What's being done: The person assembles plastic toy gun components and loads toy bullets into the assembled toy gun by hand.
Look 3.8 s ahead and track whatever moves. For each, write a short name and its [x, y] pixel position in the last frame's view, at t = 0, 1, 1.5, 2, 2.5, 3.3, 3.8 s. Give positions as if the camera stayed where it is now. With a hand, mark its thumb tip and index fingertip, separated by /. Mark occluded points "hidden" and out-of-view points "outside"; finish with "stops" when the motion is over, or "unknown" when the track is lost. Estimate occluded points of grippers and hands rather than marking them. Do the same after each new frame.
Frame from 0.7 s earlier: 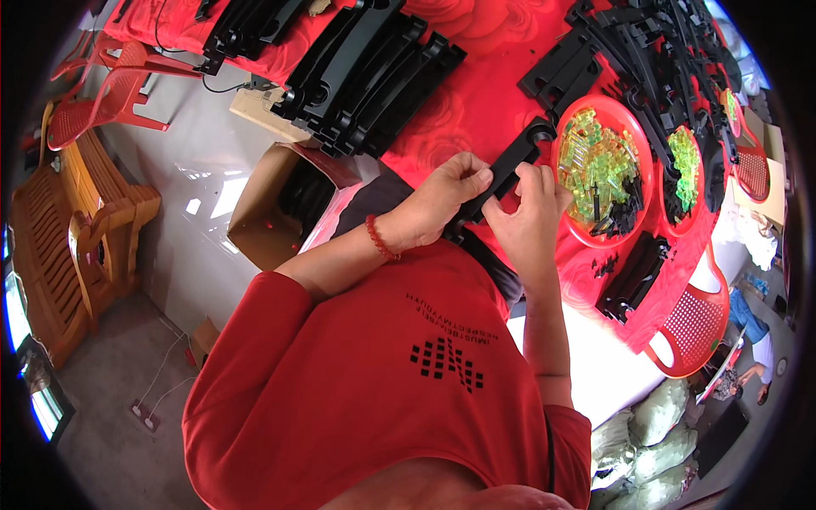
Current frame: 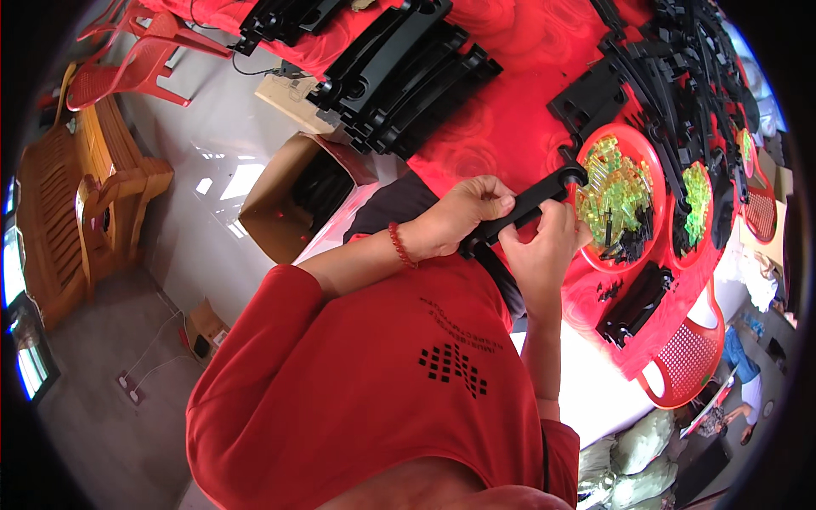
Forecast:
long black plastic toy gun part: [524, 204] [479, 166] [434, 118] [410, 84] stops
long black plastic toy gun part: [449, 108] [449, 108] [449, 108] [449, 108] [425, 130] [470, 119] [481, 135]
left hand: [510, 198]/[513, 203] [457, 150]/[470, 164] [373, 131]/[386, 132] [290, 102]/[300, 91] [362, 105]/[410, 126] [432, 131]/[450, 136] [442, 140]/[457, 153]
right hand: [509, 218]/[535, 206] [506, 180]/[511, 146] [472, 107]/[467, 92] [442, 70]/[438, 59] [442, 101]/[433, 87] [449, 152]/[469, 109] [460, 162]/[481, 127]

